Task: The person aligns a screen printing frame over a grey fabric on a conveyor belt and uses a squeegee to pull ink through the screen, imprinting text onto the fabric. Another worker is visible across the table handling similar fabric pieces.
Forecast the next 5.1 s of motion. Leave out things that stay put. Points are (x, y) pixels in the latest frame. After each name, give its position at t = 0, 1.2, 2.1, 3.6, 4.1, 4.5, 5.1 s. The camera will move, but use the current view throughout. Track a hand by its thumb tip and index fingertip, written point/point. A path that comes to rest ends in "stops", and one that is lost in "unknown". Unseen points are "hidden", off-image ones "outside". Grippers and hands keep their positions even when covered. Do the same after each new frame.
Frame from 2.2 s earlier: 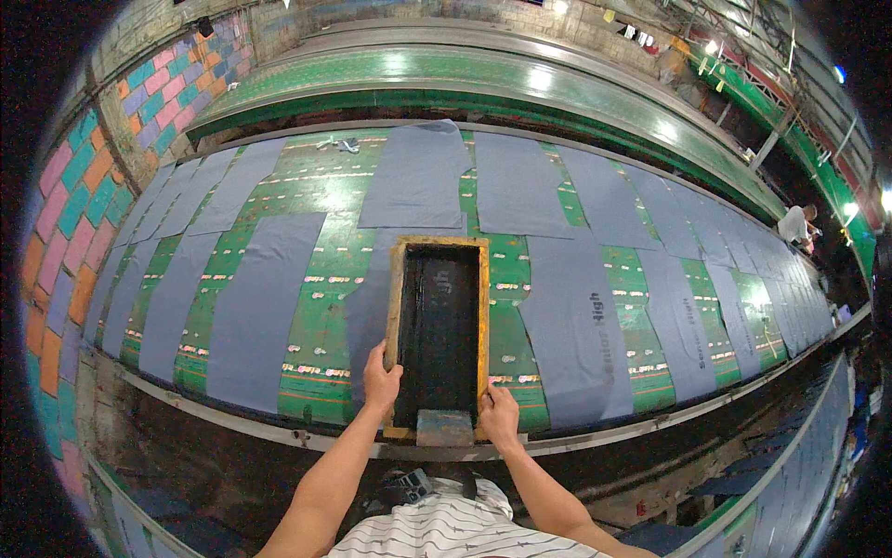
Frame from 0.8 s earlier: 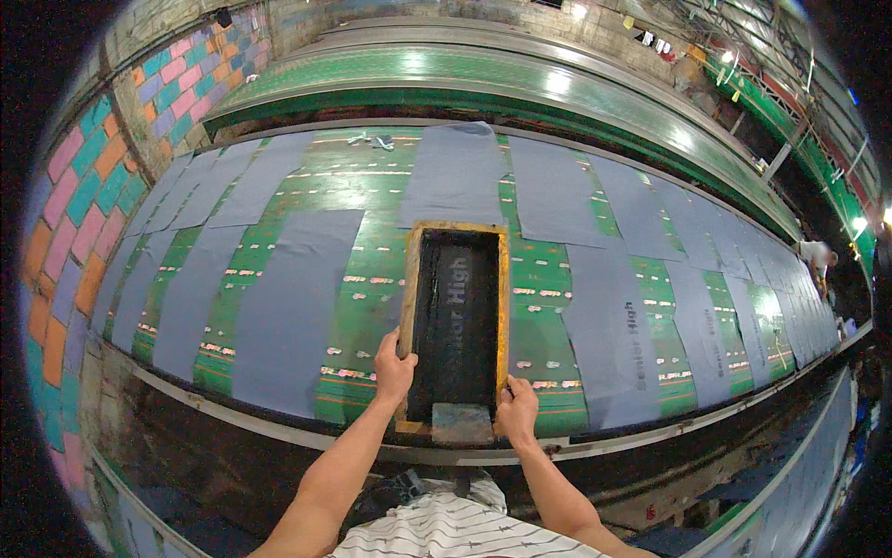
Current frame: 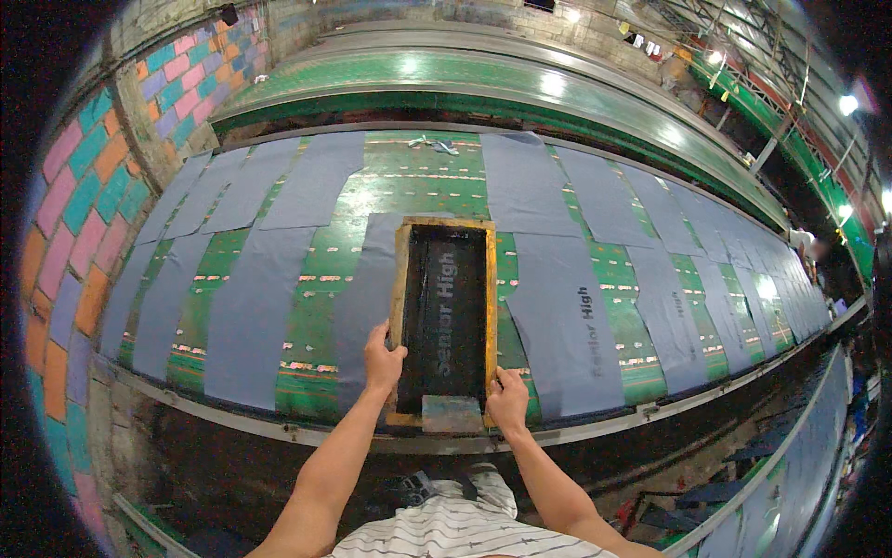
yellow wooden screen printing frame: (443, 324) (426, 337) stops
small grey squeegee: (452, 414) (434, 419) (431, 418) (430, 319) (433, 280) (432, 269) (433, 337)
left hand: (401, 349)/(389, 319) (386, 361)/(376, 335) (387, 363)/(377, 339) stops
right hand: (495, 382)/(496, 367) (471, 393)/(474, 381) (451, 400)/(458, 381) (440, 334)/(435, 319) (445, 285)/(441, 278) (442, 272)/(440, 268) (447, 343)/(443, 336)

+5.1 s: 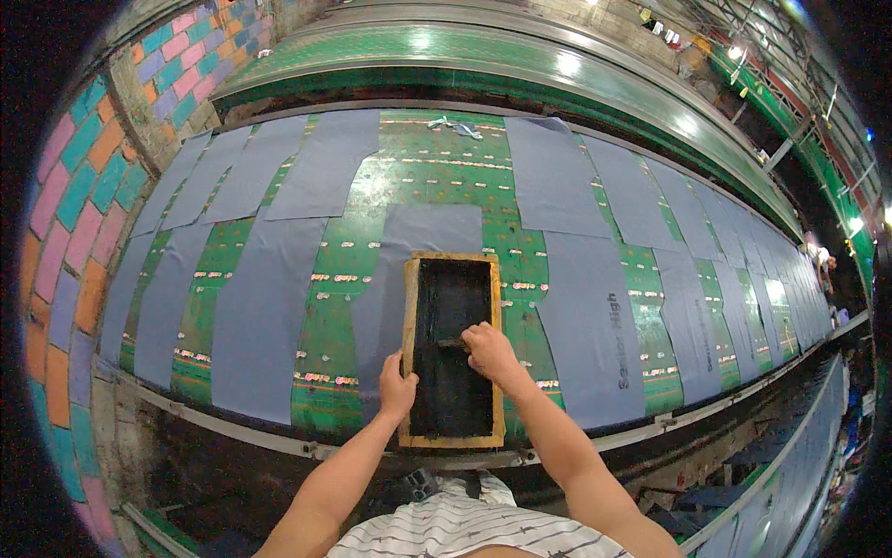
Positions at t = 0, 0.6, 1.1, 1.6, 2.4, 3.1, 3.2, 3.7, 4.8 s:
yellow wooden screen printing frame: (452, 349) (452, 349) (451, 347) (451, 349) (453, 341) (439, 330) (421, 326) (349, 321) (299, 318)
small grey squeegee: (459, 345) (458, 425) (459, 430) (459, 430) (462, 434) (448, 426) (431, 424) (351, 419) (301, 407)
left hand: (411, 376)/(401, 352) (409, 371)/(399, 345) (410, 373)/(398, 346) (410, 372)/(399, 346) (408, 375)/(395, 346) (393, 363)/(381, 332) (379, 360)/(366, 329) (307, 350)/(298, 319) (262, 344)/(255, 317)
right hand: (474, 352)/(470, 345) (468, 444)/(464, 426) (477, 421)/(485, 403) (493, 397)/(497, 398) (500, 402)/(501, 398) (487, 392)/(489, 387) (472, 391)/(473, 385) (399, 390)/(401, 382) (343, 379)/(347, 372)

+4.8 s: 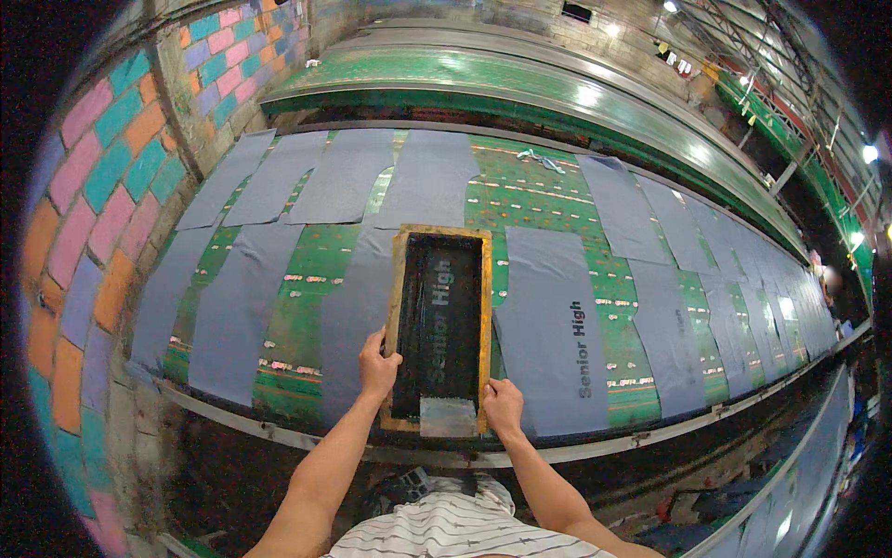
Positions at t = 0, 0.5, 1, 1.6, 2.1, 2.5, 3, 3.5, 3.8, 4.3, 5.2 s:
yellow wooden screen printing frame: (440, 328) (417, 342) (411, 348) stops
small grey squeegee: (447, 417) (420, 426) (415, 428) (418, 428) (417, 414) (419, 429) (420, 356) (426, 285) (423, 278) (411, 315) (429, 287)
left hand: (395, 356)/(386, 326) (374, 366)/(367, 338) (369, 368)/(361, 344) (371, 370)/(363, 346) (375, 370)/(367, 347) (378, 369)/(370, 345) (373, 372)/(366, 349) stops
right hand: (486, 387)/(487, 380) (459, 400)/(461, 396) (452, 403)/(456, 398) (449, 402)/(458, 394) (426, 432)/(420, 412) (431, 444)/(421, 425) (427, 373)/(419, 353) (431, 293)/(429, 286) (427, 282)/(426, 276) (422, 314)/(414, 310) (433, 291)/(432, 284)

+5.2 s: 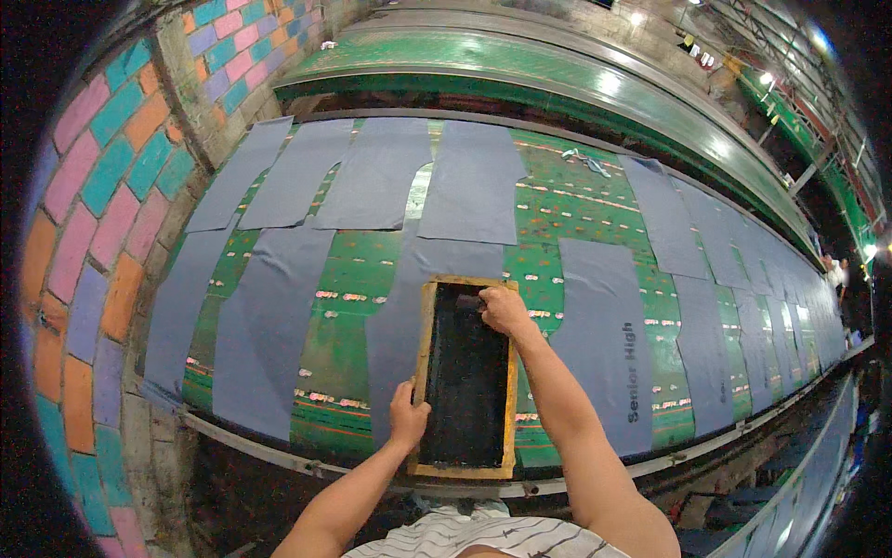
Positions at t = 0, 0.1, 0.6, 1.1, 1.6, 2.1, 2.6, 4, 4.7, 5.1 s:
yellow wooden screen printing frame: (467, 375) (467, 374) (467, 375) (468, 375) (465, 374) (466, 361) (352, 333) (289, 350) stops
small grey squeegee: (477, 301) (476, 309) (468, 408) (463, 454) (462, 454) (461, 458) (353, 429) (289, 426) stops
left hand: (423, 404)/(414, 380) (423, 403)/(414, 380) (423, 398)/(414, 375) (422, 396)/(413, 370) (420, 397)/(410, 371) (416, 398)/(403, 367) (310, 363)/(298, 331) (254, 369)/(252, 345) stops
right hand: (485, 310)/(484, 302) (484, 320)/(483, 312) (481, 425)/(479, 416) (467, 478)/(466, 458) (505, 423)/(508, 421) (510, 427)/(513, 418) (402, 401)/(407, 393) (321, 408)/(328, 401) (320, 406)/(329, 400) (269, 443)/(265, 425)

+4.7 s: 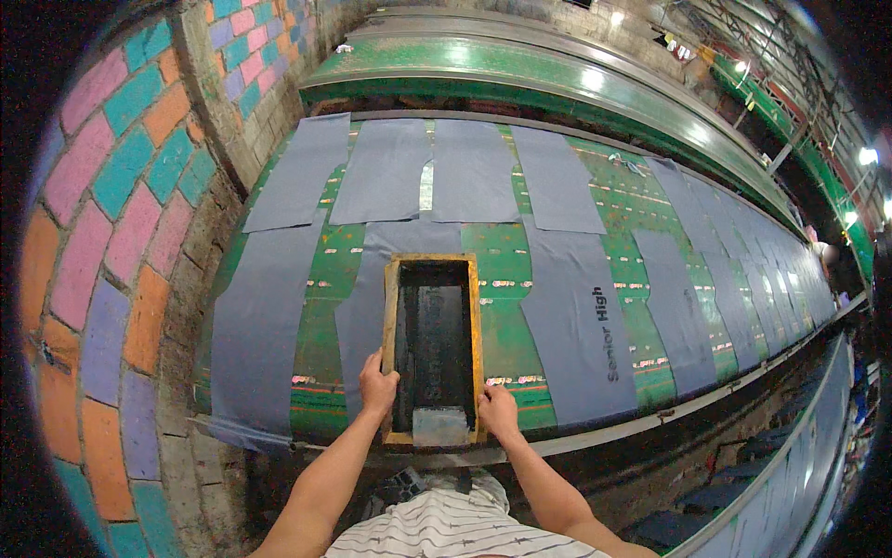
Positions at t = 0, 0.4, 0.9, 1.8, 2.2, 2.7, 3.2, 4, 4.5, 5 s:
small grey squeegee: (440, 425) (438, 427) (443, 423) (440, 326) (438, 282) (440, 275) (438, 337) (441, 427) stops
right hand: (479, 395)/(482, 389) (445, 447)/(438, 428) (459, 438)/(450, 421) (448, 334)/(441, 323) (449, 285)/(442, 276) (447, 275)/(447, 272) (449, 345)/(445, 336) (447, 449)/(444, 426) (478, 391)/(483, 386) (482, 397)/(486, 383)

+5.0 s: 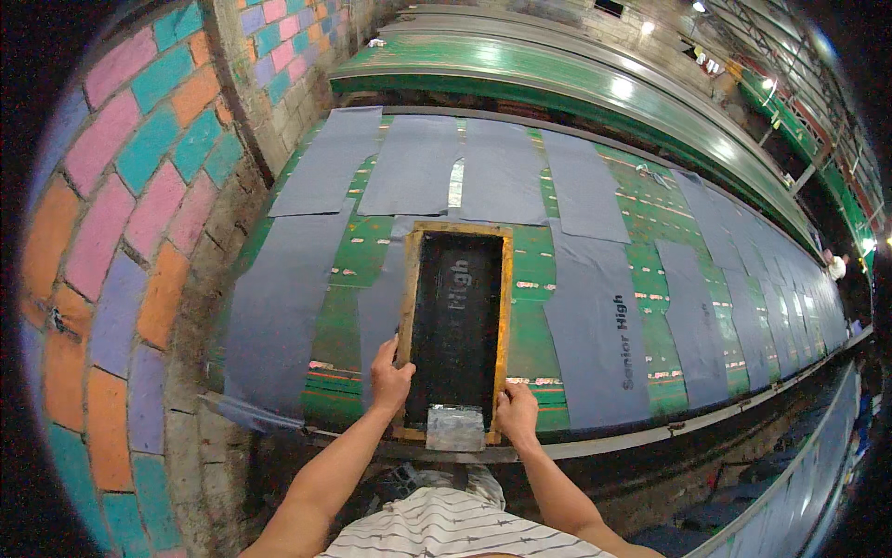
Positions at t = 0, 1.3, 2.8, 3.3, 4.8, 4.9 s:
yellow wooden screen printing frame: (456, 332) (299, 320) (300, 325) stops
small grey squeegee: (456, 428) (302, 404) stops
left hand: (408, 366)/(396, 337) (265, 343)/(260, 317) (268, 346)/(263, 323) stops
right hand: (499, 395)/(504, 382) (334, 376)/(341, 369) (331, 378)/(339, 375) (331, 380)/(340, 376) (287, 414)/(283, 401) (287, 416)/(282, 402)

